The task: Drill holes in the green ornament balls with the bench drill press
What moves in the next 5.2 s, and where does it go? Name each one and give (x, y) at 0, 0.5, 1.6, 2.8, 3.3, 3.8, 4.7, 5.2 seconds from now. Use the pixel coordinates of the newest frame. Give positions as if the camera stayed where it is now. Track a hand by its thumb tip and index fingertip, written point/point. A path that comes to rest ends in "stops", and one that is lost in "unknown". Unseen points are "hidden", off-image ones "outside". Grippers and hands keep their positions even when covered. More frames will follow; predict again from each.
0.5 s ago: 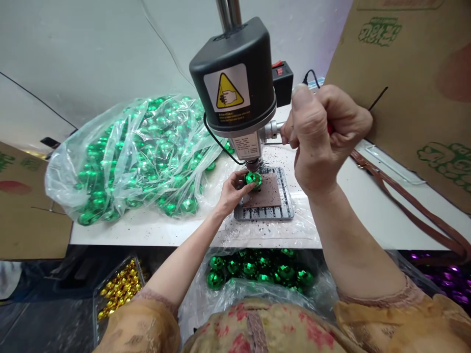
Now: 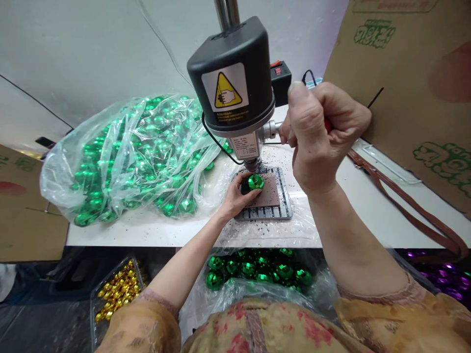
green faceted ornament ball: (256, 183) (258, 186) (258, 186) (249, 277) hidden hidden hidden hidden
green faceted ornament ball: hidden hidden hidden hidden hidden hidden (238, 184) (250, 184)
drill press feed lever: (293, 126) (289, 114) (288, 140) (288, 128) (284, 129) (288, 125) (292, 126) (296, 124)
left hand: (261, 189)/(254, 174) (265, 194)/(255, 177) (266, 193)/(255, 178) (247, 285)/(253, 264) (228, 260)/(240, 258) (210, 173)/(216, 164) (236, 181)/(237, 173) (252, 182)/(249, 174)
right hand: (294, 75)/(304, 137) (283, 41)/(308, 107) (291, 138)/(305, 170) (300, 60)/(311, 106) (292, 70)/(305, 124) (294, 71)/(306, 128) (300, 67)/(300, 128) (301, 62)/(301, 132)

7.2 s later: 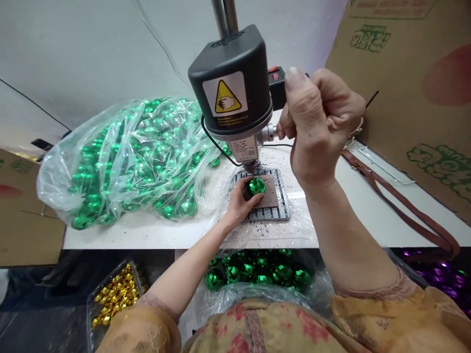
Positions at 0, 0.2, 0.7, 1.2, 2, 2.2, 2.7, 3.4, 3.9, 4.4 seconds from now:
green faceted ornament ball: (256, 187) (256, 188) (257, 187) (257, 187) (246, 230) hidden hidden hidden hidden hidden
green faceted ornament ball: hidden hidden hidden hidden hidden hidden hidden (216, 161) (239, 187) (251, 186)
drill press feed lever: (290, 125) (289, 132) (284, 140) (284, 142) (286, 128) (285, 130) (283, 131) (284, 131) (287, 131) (290, 130)
left hand: (262, 192)/(254, 178) (262, 192)/(254, 178) (262, 192)/(253, 178) (262, 192)/(253, 179) (255, 235)/(247, 218) (229, 291)/(234, 275) (219, 223)/(228, 220) (221, 163)/(219, 155) (241, 188)/(236, 178) (256, 191)/(249, 176)
right hand: (288, 67)/(302, 128) (291, 93)/(299, 147) (291, 137)/(304, 169) (288, 146)/(301, 175) (290, 72)/(305, 120) (295, 70)/(308, 117) (291, 79)/(306, 128) (292, 84)/(301, 139) (291, 84)/(298, 140) (291, 83)/(297, 142)

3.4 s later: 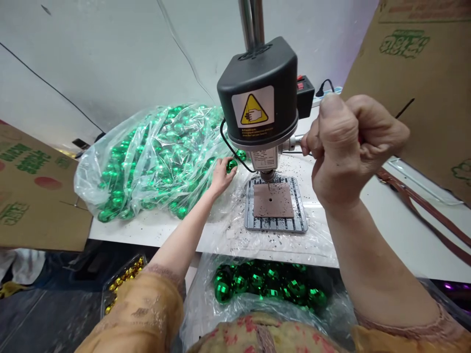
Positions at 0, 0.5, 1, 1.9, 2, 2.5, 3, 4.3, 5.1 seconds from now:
green faceted ornament ball: (231, 165) (254, 193) (266, 193) (272, 195) (272, 195) (273, 195) (272, 195) hidden hidden
drill press feed lever: (313, 143) (318, 143) (321, 143) (319, 140) (317, 146) (311, 152) (310, 154) (313, 147) (315, 148)
left hand: (236, 168)/(234, 159) (256, 195)/(251, 183) (271, 199)/(264, 182) (278, 202)/(268, 186) (278, 202)/(268, 186) (279, 202)/(269, 187) (279, 202)/(268, 187) (274, 275)/(289, 274) (221, 186)/(223, 182)
right hand: (328, 96)/(332, 152) (328, 96)/(328, 153) (328, 95)/(327, 155) (325, 88)/(332, 148) (325, 108)/(331, 161) (320, 146)/(331, 181) (314, 163)/(330, 191) (329, 107)/(337, 151) (328, 112)/(330, 161)

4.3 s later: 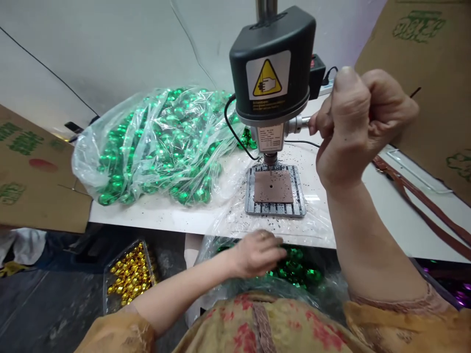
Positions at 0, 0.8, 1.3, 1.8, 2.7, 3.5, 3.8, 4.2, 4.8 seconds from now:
green faceted ornament ball: hidden hidden (233, 172) (239, 172) (269, 178) (272, 180) stops
drill press feed lever: (321, 121) (323, 121) (324, 121) (324, 121) (330, 118) (331, 101) (326, 109) (321, 125) (316, 129)
left hand: (271, 254)/(285, 253) (220, 174)/(223, 169) (235, 180)/(239, 167) (237, 170)/(240, 161) (275, 185)/(268, 169) (277, 186)/(269, 173) stops
right hand: (343, 72)/(343, 126) (341, 79)/(335, 137) (342, 78)/(333, 137) (343, 77)/(336, 138) (347, 81)/(335, 138) (349, 2)/(344, 90) (340, 43)/(343, 115) (333, 102)/(332, 151) (322, 129)/(335, 163)

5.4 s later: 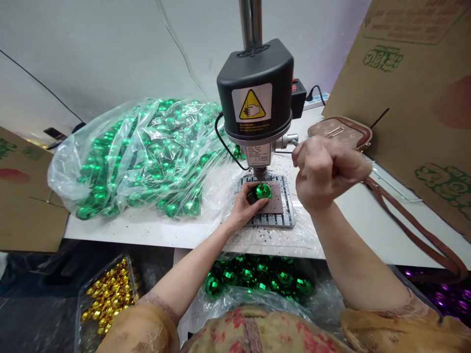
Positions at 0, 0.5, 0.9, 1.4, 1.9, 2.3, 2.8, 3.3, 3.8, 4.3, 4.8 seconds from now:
green faceted ornament ball: (263, 192) (287, 276) hidden hidden hidden hidden hidden hidden hidden hidden hidden
drill press feed lever: (302, 149) (309, 139) (306, 142) (301, 144) (294, 142) (293, 143) (291, 142) (294, 143) (297, 145) (302, 146) (306, 146)
left hand: (269, 198)/(260, 184) (288, 296)/(293, 288) (298, 312)/(313, 288) (145, 200)/(112, 203) (134, 165)/(138, 169) (94, 139)/(102, 129) unknown
right hand: (306, 142)/(313, 177) (312, 83)/(333, 125) (314, 88)/(325, 135) (310, 101)/(320, 142) (309, 106)/(321, 146) (310, 106)/(322, 145) (308, 102)/(319, 147) (310, 101)/(319, 146) (313, 101)/(322, 145) (311, 98)/(317, 144) (313, 94)/(315, 143)

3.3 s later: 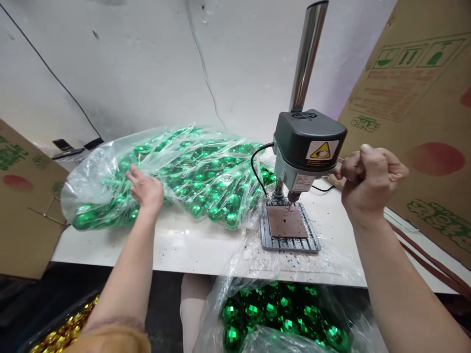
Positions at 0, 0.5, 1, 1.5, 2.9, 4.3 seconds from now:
green faceted ornament ball: hidden hidden hidden hidden (279, 210) (287, 215)
drill press feed lever: (344, 172) (345, 173) (350, 174) (355, 174) (354, 171) (351, 174)
right hand: (360, 147)/(364, 175) (361, 147)/(365, 175) (360, 145)/(359, 173) (366, 144)/(358, 173) (368, 145)/(363, 174) (367, 157)/(360, 186)

